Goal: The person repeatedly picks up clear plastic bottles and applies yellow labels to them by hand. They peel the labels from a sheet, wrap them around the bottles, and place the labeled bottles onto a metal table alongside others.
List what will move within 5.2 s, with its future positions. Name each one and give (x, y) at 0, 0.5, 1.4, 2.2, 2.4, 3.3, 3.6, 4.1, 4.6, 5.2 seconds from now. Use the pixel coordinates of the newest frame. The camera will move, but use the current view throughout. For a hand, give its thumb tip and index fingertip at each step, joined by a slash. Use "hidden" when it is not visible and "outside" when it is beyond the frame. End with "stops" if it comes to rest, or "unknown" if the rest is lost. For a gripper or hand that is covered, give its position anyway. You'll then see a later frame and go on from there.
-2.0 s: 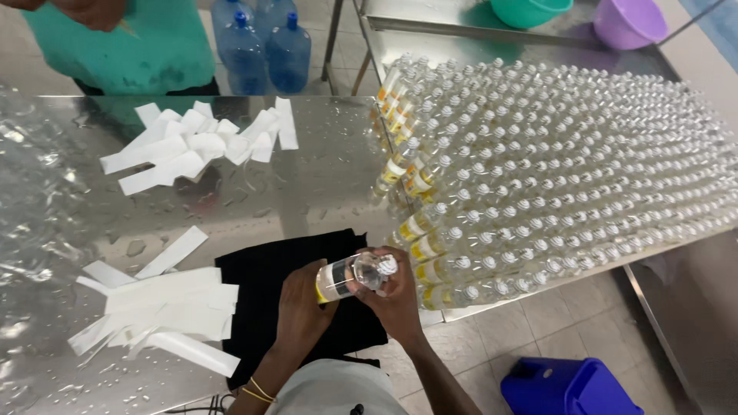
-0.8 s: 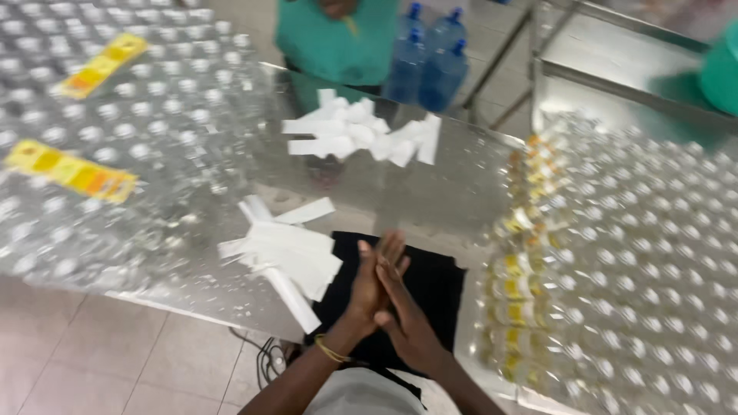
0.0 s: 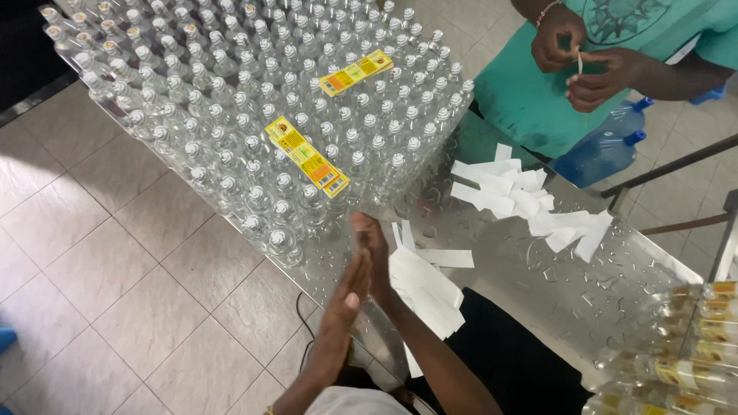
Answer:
clear plastic bottle with white cap: (284, 248) (308, 260) (500, 389) (484, 385) stops
yellow bottle label: (307, 157) (307, 157) (494, 282) (588, 413) outside (589, 404) (575, 399) outside (544, 402) (539, 413)
white label backing strip: hidden hidden (482, 276) (561, 394) (542, 404) (561, 386) (550, 384) (537, 379) (524, 391) (517, 402)
left hand: (352, 293)/(360, 251) (319, 193)/(323, 178) (457, 268)/(454, 258) (560, 389)/(559, 378) (560, 386)/(557, 363) (559, 392)/(564, 361) (553, 387)/(550, 372) (534, 380)/(535, 365) (527, 367)/(533, 345) (541, 385)/(542, 362)
right hand: (359, 240)/(355, 216) (290, 269)/(312, 242) (528, 368)/(553, 360) (576, 410)/(594, 391) (573, 401)/(585, 378) (566, 403)/(593, 389) (557, 401)/(570, 380) outside/(581, 408) outside (557, 404)/(546, 395)

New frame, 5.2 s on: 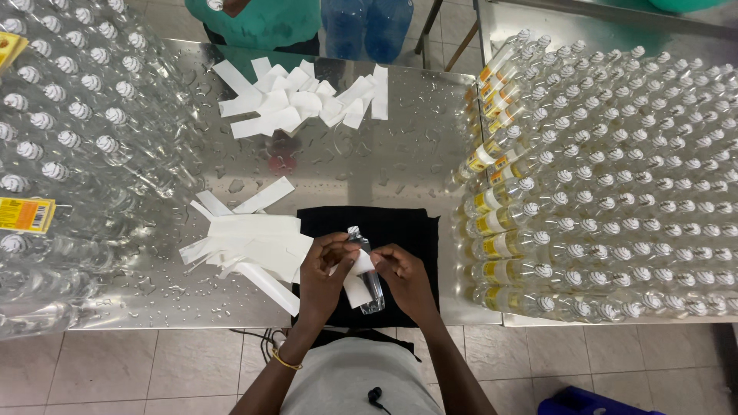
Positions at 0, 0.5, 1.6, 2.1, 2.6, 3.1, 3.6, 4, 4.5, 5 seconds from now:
clear plastic bottle with white cap: (366, 272) (366, 272) (366, 272) (366, 272) (366, 272) (366, 272) (366, 272) (366, 272) (363, 266) (346, 264)
yellow bottle label: (359, 277) (358, 267) (346, 247) (402, 246) (365, 246) (369, 281) (365, 290) (366, 292) (370, 286) (373, 274)
white label backing strip: (359, 277) (359, 268) (311, 250) (240, 206) (253, 196) stops
left hand: (352, 254)/(344, 234) (359, 280)/(351, 250) (275, 241)/(272, 227) (234, 229)/(208, 219) (362, 273)/(343, 245) (355, 285)/(350, 286) (352, 289)/(346, 298) (352, 292)/(346, 299) (360, 288)/(353, 294) (345, 253)/(335, 250)
right hand: (375, 257)/(367, 256) (368, 262)/(361, 263) (372, 251)/(362, 251) (428, 247)/(419, 246) (388, 265)/(366, 257) (388, 275)/(386, 275) (381, 288)/(384, 287) (380, 287)/(383, 286) (370, 295)/(388, 278) (369, 306)/(409, 260)

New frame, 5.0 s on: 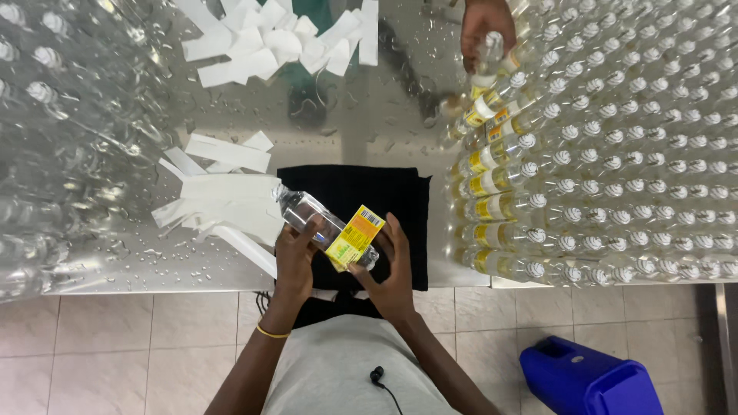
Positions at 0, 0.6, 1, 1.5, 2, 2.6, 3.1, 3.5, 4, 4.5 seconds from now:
clear plastic bottle with white cap: (326, 227) (303, 229) (316, 228) (372, 233) (440, 181) (490, 123) hidden hidden hidden hidden
clear plastic bottle with white cap: hidden hidden hidden hidden hidden hidden hidden outside (61, 120) (128, 137)
yellow bottle label: (354, 239) (324, 252) (301, 241) (344, 233) (428, 191) (480, 133) hidden hidden hidden hidden
left hand: (323, 216)/(314, 213) (311, 227)/(294, 206) (340, 249)/(296, 184) (360, 250)/(339, 214) (421, 215)/(393, 163) (338, 267)/(311, 244) (287, 203)/(318, 168) (183, 244)/(192, 180) (18, 194)/outside outside
right hand: (350, 271)/(393, 224) (333, 244)/(335, 216) (300, 248)/(359, 183) (374, 238)/(406, 208) (447, 183)/(448, 152) (488, 125)/(500, 102) (334, 273)/(317, 207) (253, 188)/(215, 172) (85, 136)/(84, 82) (136, 149)/(179, 115)

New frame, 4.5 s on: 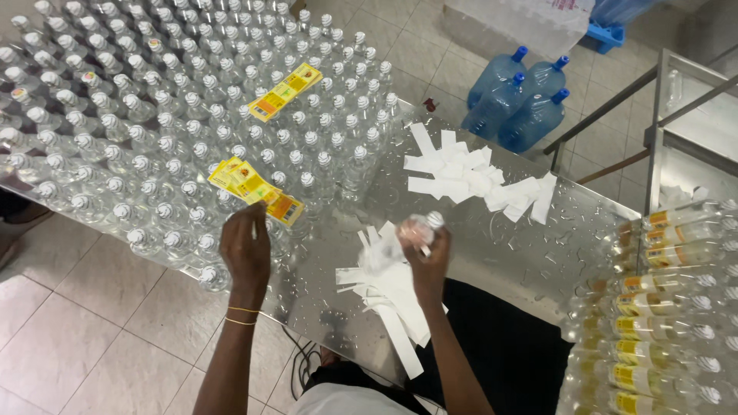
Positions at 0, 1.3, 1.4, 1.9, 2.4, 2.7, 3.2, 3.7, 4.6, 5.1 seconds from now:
clear plastic bottle with white cap: (413, 235) (476, 365) stops
yellow bottle label: (261, 193) (581, 374) (571, 377) (546, 376) (522, 374) (484, 349) (495, 373) (547, 392) (521, 328) (506, 332)
white label backing strip: hidden (532, 348) (523, 350) (507, 352) (489, 353) (459, 332) (468, 356) (507, 361) (470, 307) (461, 303)
left hand: (263, 209)/(265, 206) (531, 355)/(528, 340) (531, 356)/(528, 344) (508, 348)/(505, 342) (482, 334)/(484, 324) (470, 315)/(461, 289) (494, 343)/(489, 312) (516, 353)/(520, 345) (438, 296)/(461, 299) (462, 301)/(469, 298)
right hand: (397, 239)/(428, 224) (543, 366)/(550, 339) (543, 371)/(544, 345) (521, 360)/(526, 344) (531, 358)/(529, 350) (521, 387)/(512, 369) (518, 355)/(508, 351) (527, 361)/(520, 355) (542, 343)/(534, 342) (529, 344)/(521, 342)

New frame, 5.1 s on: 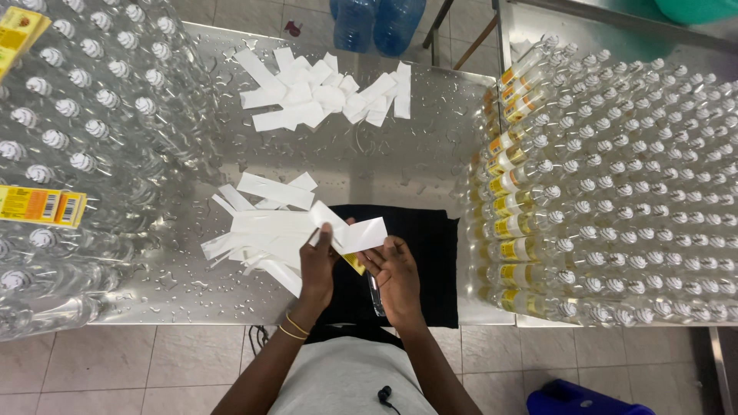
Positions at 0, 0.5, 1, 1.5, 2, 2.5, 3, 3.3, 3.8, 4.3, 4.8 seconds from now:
clear plastic bottle with white cap: (378, 280) (378, 280) (378, 280) (378, 280) (378, 280) (378, 280) (378, 280) (378, 280) (377, 261) (363, 261) (354, 266)
yellow bottle label: (362, 239) (442, 237) (376, 269) (389, 268) (385, 285) (383, 291) (382, 292) (381, 292) (388, 284) (394, 268) (377, 286)
white label backing strip: (332, 226) (247, 201) stops
left hand: (326, 225)/(336, 219) (279, 228)/(239, 237) (356, 263)/(371, 263) (382, 269)/(378, 271) (373, 290)/(363, 292) (373, 294)/(363, 301) (373, 294)/(363, 301) (377, 291)/(366, 298) (375, 288)/(364, 288) (361, 251)/(341, 238) (356, 262)/(336, 238)
right hand: (390, 240)/(387, 241) (466, 247)/(460, 247) (408, 307)/(396, 304) (430, 287)/(425, 267) (400, 284)/(401, 287) (400, 290)/(398, 290) (399, 291)/(398, 291) (395, 290)/(396, 290) (394, 296)/(413, 272) (379, 302)/(395, 269) (397, 276)/(387, 252)

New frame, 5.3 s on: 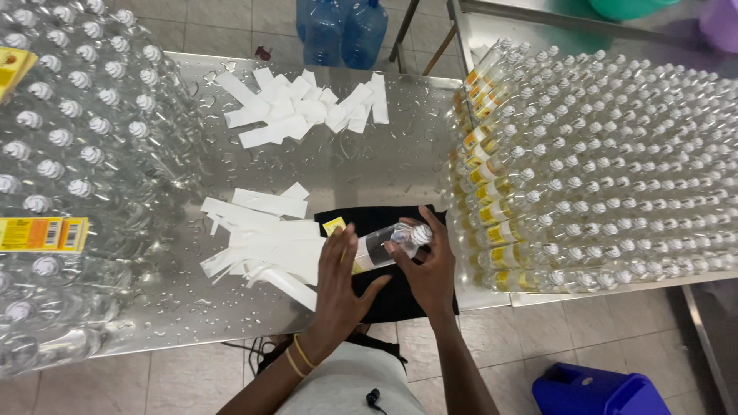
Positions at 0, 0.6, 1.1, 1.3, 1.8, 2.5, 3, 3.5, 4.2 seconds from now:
clear plastic bottle with white cap: (383, 247) (417, 235) (476, 110) (477, 114) hidden hidden hidden hidden hidden
yellow bottle label: (356, 254) (401, 243) (473, 118) (472, 122) hidden hidden hidden hidden hidden
stack of yellow labels: (30, 234) (30, 234) (30, 234) (30, 234) (30, 234) (30, 234) (2, 223) outside outside
left hand: (388, 274)/(355, 234) (407, 260)/(396, 226) (342, 298)/(303, 276) (328, 318)/(289, 310) (304, 222)/(317, 197) (83, 261)/(16, 252) (13, 324)/outside (0, 356)/outside outside
right hand: (389, 246)/(420, 208) (436, 236)/(444, 210) (472, 101)/(479, 86) (477, 108)/(484, 94) (390, 210)/(371, 181) (186, 306)/(168, 294) (57, 238)/(12, 198) outside outside

